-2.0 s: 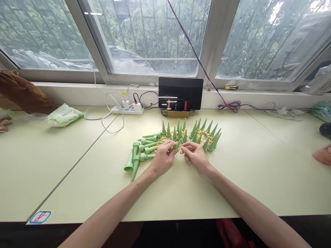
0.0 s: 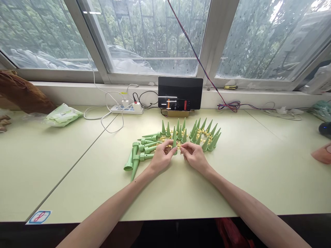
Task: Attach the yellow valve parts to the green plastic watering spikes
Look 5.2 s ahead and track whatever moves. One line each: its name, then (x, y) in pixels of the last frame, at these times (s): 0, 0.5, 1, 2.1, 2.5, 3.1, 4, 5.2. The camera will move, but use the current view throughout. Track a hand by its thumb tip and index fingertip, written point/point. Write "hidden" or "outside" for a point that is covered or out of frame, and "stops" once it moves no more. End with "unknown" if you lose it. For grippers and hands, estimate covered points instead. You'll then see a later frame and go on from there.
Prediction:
right hand: (180, 148)/(180, 151) (180, 147)/(181, 152) (180, 147)/(179, 150) (179, 149)/(176, 150) (178, 150)/(177, 153) (179, 153)/(179, 157) (179, 151)/(183, 159) (179, 151)/(178, 152)

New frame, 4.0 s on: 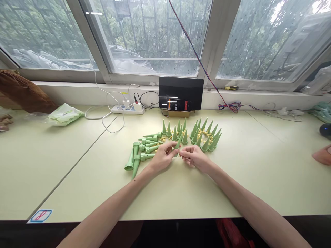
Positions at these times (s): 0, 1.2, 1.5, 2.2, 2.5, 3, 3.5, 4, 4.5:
left hand: (180, 150)/(180, 149) (178, 145)/(176, 142) stops
right hand: (180, 151)/(183, 159) (179, 151)/(178, 152) (180, 152)/(179, 154) (179, 152)/(179, 155) (179, 152)/(180, 154) (179, 152)/(180, 155) (180, 150)/(181, 155) (181, 150)/(184, 155) (179, 148)/(181, 153)

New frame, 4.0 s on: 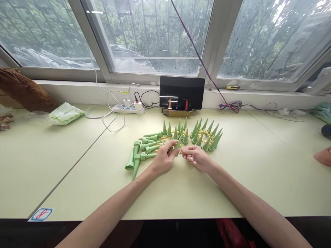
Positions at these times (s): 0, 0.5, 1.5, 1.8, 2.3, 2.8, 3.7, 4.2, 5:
left hand: (180, 149)/(180, 145) (180, 147)/(178, 144) (180, 144)/(178, 143) (179, 145)/(178, 143) (180, 148)/(180, 144) (178, 149)/(180, 146) (180, 142)/(178, 155) (182, 147)/(176, 155) (182, 151)/(179, 154)
right hand: (181, 150)/(185, 155) (180, 147)/(182, 153) (181, 149)/(178, 151) (180, 149)/(180, 153) (179, 149)/(182, 156) (181, 148)/(185, 157) (183, 146)/(184, 152) (184, 145)/(185, 153) (185, 144)/(189, 154)

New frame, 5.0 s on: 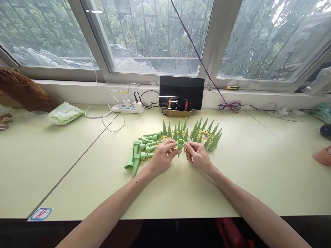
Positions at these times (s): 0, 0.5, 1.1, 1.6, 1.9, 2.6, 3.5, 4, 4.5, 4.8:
left hand: (181, 150)/(178, 153) (178, 148)/(183, 144) (179, 143)/(174, 157) (181, 147)/(171, 156) (182, 150)/(172, 157) (175, 142)/(175, 148) (184, 151)/(178, 155) (182, 151)/(178, 152) (180, 149)/(181, 142) (177, 140)/(178, 155)

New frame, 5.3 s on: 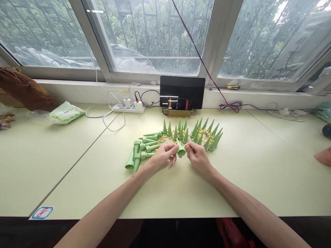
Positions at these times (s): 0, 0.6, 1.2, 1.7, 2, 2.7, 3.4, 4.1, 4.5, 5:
left hand: (181, 146)/(179, 157) (182, 153)/(181, 153) (180, 149)/(183, 142) (182, 146)/(181, 157) (184, 150)/(177, 155) (183, 150)/(175, 154) (184, 148)/(183, 152) (182, 146)/(181, 143) (181, 145)/(182, 146) (171, 135)/(182, 144)

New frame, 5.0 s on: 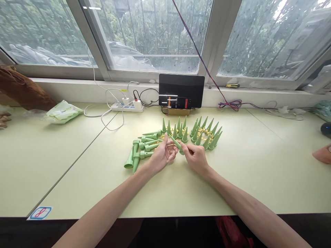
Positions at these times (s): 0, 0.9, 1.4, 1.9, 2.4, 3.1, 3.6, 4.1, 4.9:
green plastic watering spike: (177, 145) (175, 148) (175, 148) (175, 147) (176, 147) (174, 147) (173, 144) (170, 143) (170, 145)
left hand: (170, 134)/(181, 143) (179, 142)/(178, 151) (178, 143)/(178, 152) (179, 144)/(176, 152) (179, 144)/(175, 152) (178, 141)/(172, 150) (178, 146)/(168, 152) (174, 144)/(166, 150) (176, 146)/(169, 156)
right hand: (182, 145)/(191, 157) (179, 154)/(180, 159) (179, 155)/(182, 163) (179, 155)/(182, 164) (178, 156)/(182, 164) (178, 152)/(178, 154) (183, 143)/(183, 148) (183, 144)/(183, 149) (183, 143)/(189, 152)

